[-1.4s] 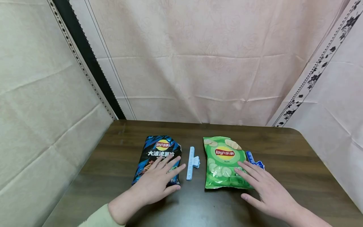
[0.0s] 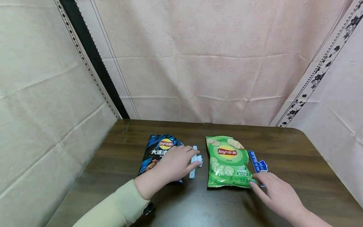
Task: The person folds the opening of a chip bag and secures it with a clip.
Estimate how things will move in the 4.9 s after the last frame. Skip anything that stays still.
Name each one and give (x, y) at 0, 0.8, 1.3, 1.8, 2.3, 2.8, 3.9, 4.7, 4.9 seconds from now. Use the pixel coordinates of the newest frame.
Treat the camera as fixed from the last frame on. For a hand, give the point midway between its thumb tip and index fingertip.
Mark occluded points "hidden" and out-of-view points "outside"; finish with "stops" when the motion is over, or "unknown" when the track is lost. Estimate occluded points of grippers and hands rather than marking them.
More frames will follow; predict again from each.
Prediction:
left hand: (199, 158) (207, 142) (208, 138) (208, 136) (209, 137) (212, 135) (216, 132) (223, 130) (224, 130)
right hand: (248, 181) (252, 183) (251, 184) (251, 185) (251, 186) (251, 186) (250, 187) (251, 191) (251, 191)

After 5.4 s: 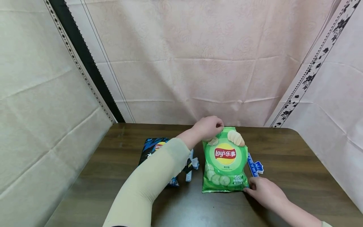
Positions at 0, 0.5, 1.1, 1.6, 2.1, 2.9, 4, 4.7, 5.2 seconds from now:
left hand: (222, 129) (224, 127) (229, 128) (229, 129) (232, 130) (233, 131) (232, 132) (231, 131) (235, 132)
right hand: (246, 191) (242, 186) (239, 179) (239, 177) (239, 178) (246, 164) (248, 156) stops

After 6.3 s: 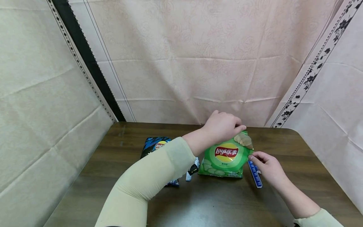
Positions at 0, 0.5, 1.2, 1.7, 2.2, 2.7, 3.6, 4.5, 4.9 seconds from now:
left hand: (242, 129) (237, 132) (232, 130) (233, 131) (231, 130) (232, 130) (235, 130) stops

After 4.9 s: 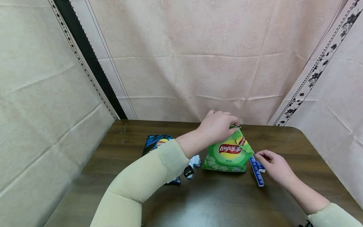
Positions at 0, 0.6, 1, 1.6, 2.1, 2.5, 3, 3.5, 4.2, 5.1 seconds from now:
dark blue and white bag clip: (258, 169) (258, 169) (258, 169) (258, 169) (259, 169) (258, 169) (259, 170) (260, 170) (261, 167) (261, 160)
right hand: (254, 155) (262, 161) (262, 165) (262, 166) (262, 162) (260, 162) (259, 164) (260, 165) (261, 161) (262, 156)

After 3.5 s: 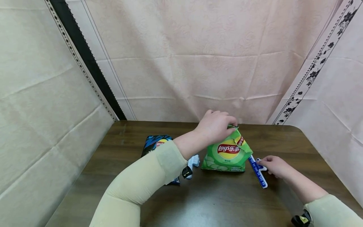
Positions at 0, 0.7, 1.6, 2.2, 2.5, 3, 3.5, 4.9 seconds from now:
dark blue and white bag clip: (259, 170) (260, 167) (260, 159) (263, 156) (263, 154) (260, 154) (257, 152) (249, 150)
right hand: (258, 164) (260, 160) (261, 155) (266, 153) (267, 152) (265, 153) (262, 152) (253, 147)

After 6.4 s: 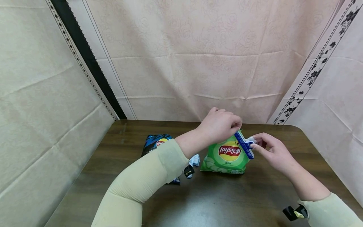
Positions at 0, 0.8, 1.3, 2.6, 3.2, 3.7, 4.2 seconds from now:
left hand: (236, 130) (236, 130) (232, 129) (231, 127) (230, 128) (230, 127) (226, 126)
right hand: (250, 142) (249, 142) (249, 142) (249, 161) (243, 174) stops

